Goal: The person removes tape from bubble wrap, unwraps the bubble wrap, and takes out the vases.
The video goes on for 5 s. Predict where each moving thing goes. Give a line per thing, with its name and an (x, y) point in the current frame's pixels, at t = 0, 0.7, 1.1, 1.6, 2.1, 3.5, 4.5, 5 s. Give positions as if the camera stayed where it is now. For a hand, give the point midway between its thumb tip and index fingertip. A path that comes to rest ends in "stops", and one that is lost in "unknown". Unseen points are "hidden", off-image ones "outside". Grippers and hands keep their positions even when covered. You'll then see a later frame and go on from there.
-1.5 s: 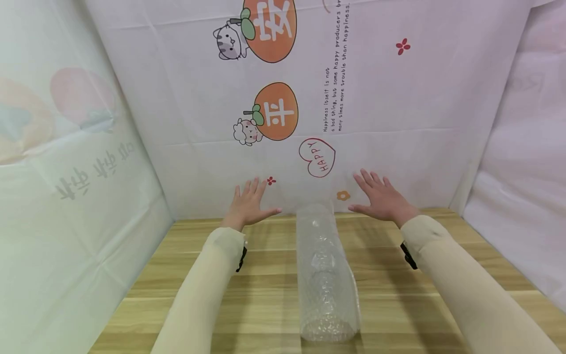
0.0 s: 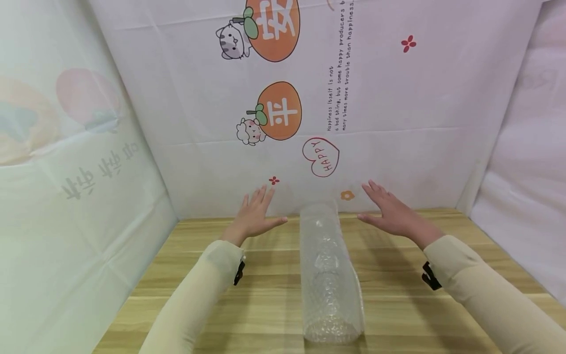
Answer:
left hand: (285, 203) (288, 211) (291, 217) (297, 225) (303, 230) (317, 239) (322, 241) (321, 241)

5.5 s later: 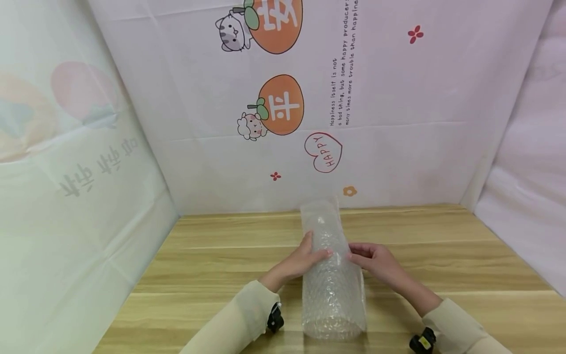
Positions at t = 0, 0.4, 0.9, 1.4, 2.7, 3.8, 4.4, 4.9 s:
right hand: (352, 252) (352, 252) (351, 252) (352, 253) (360, 239) (345, 233) stops

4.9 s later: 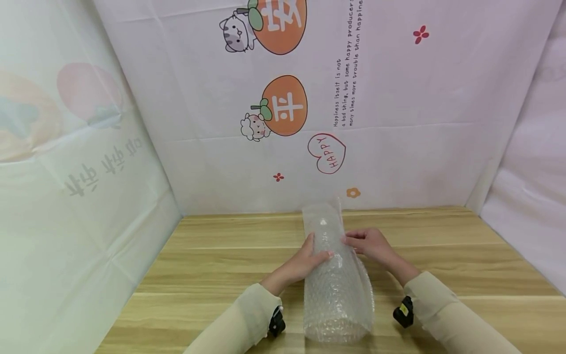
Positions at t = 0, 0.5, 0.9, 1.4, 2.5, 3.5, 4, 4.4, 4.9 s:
right hand: (348, 239) (350, 238) (351, 236) (354, 235) (345, 222) (345, 225) (345, 226) (347, 225) (351, 225)

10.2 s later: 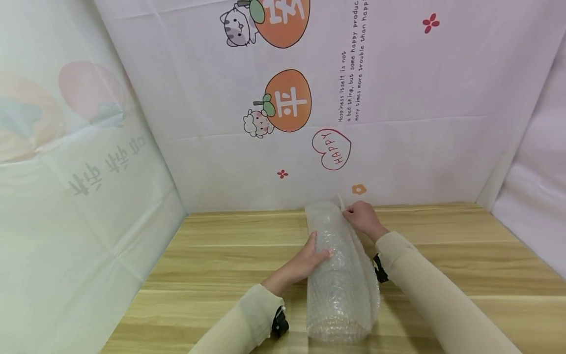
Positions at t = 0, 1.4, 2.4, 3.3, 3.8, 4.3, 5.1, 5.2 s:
right hand: (354, 217) (364, 216) (362, 220) (373, 236) (377, 238) (372, 245) (371, 258) (371, 258)

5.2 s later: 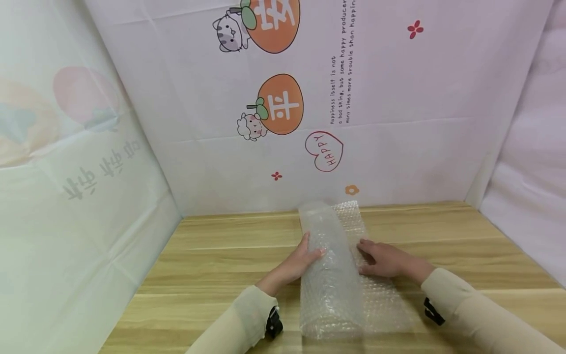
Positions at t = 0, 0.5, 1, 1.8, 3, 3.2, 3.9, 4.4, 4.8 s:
left hand: (320, 239) (320, 238) (321, 238) (328, 236) (346, 249) (343, 248) (331, 246) (339, 249) (348, 249)

